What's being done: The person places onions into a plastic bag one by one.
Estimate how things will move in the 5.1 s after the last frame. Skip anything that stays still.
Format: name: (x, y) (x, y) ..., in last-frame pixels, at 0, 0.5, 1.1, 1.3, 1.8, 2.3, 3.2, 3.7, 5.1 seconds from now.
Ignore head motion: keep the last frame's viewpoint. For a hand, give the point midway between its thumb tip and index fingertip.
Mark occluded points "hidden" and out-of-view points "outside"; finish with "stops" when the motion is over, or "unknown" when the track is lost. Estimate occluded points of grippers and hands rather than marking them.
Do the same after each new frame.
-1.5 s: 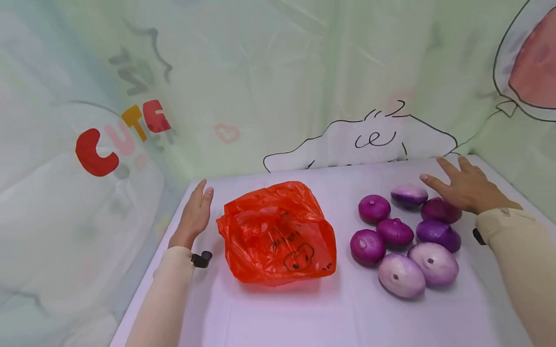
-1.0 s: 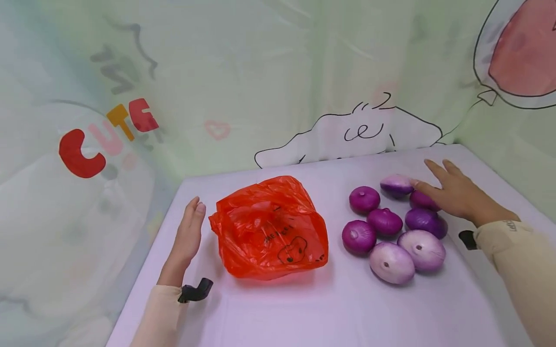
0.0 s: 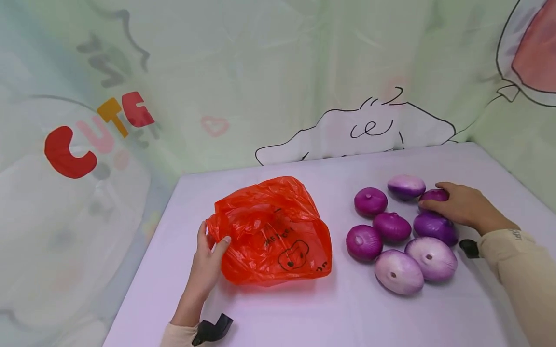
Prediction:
magenta onion: (434, 199) (433, 198) (443, 193) (445, 189) (437, 186) (418, 187) (372, 192) (349, 196) (295, 227)
right hand: (443, 192) (442, 195) (452, 189) (455, 184) (443, 179) (422, 179) (376, 184) (352, 189) (296, 222)

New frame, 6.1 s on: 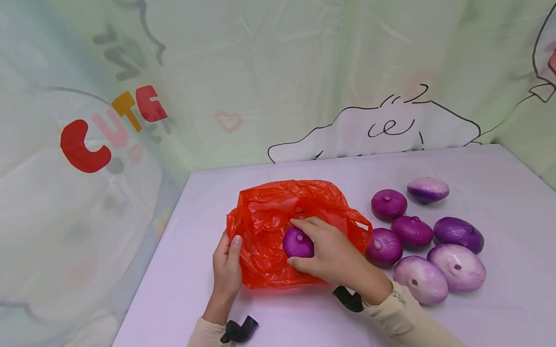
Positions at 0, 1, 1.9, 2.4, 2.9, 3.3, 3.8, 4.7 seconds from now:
magenta onion: (299, 244) (297, 250) (296, 255) (295, 257) (294, 257) (294, 258) (299, 262) (299, 262)
right hand: (302, 240) (301, 248) (301, 254) (300, 254) (298, 252) (296, 251) (319, 249) (461, 215)

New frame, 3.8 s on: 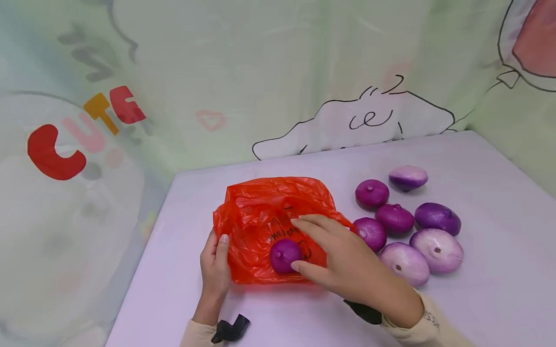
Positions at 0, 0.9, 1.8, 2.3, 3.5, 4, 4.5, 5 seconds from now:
dark violet onion: (438, 219) (438, 219) (432, 210) (432, 208) (434, 199) (429, 196) (417, 194) (400, 192)
right hand: (305, 242) (438, 200) (443, 205) (443, 203) (440, 195) (435, 192) (422, 188) (406, 188)

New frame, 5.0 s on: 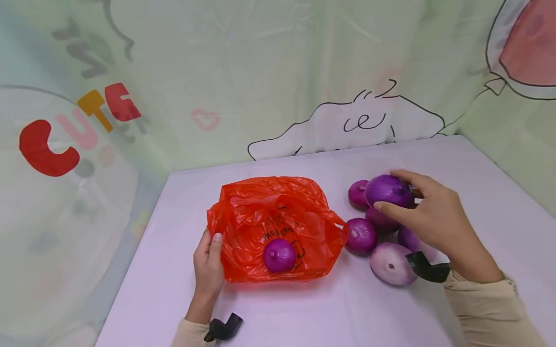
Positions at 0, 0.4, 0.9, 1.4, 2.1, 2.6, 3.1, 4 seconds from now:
dark violet onion: (389, 193) (377, 192) (362, 194) (339, 199) (299, 211) (285, 216) (285, 216) (285, 221)
right hand: (395, 189) (383, 189) (369, 191) (345, 196) (304, 207) (291, 213) (293, 213) (293, 217)

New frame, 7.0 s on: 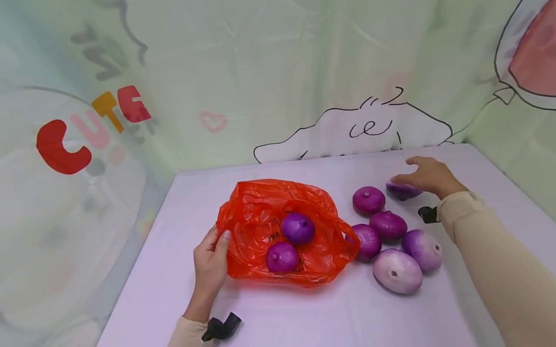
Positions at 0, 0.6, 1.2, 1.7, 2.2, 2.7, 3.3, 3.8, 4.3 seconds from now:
white and purple onion: (403, 189) (400, 186) (399, 183) (399, 178) (388, 175) (366, 176) (342, 182) (327, 186) (312, 190)
right hand: (413, 171) (409, 180) (410, 175) (409, 172) (395, 168) (373, 170) (347, 177) (334, 181) (320, 186)

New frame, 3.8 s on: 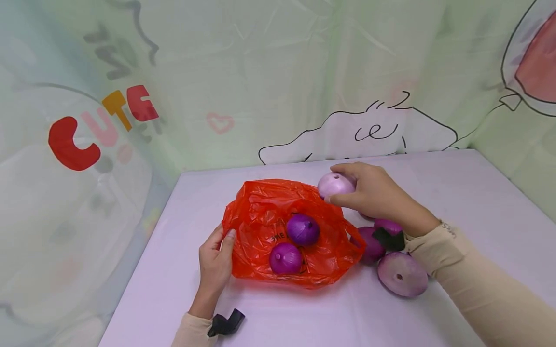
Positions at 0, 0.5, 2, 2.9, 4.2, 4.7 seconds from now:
white and purple onion: (336, 187) (321, 191) (275, 221) (267, 234) (263, 239) (263, 239)
right hand: (342, 183) (327, 187) (282, 218) (273, 233) (295, 226) (381, 210)

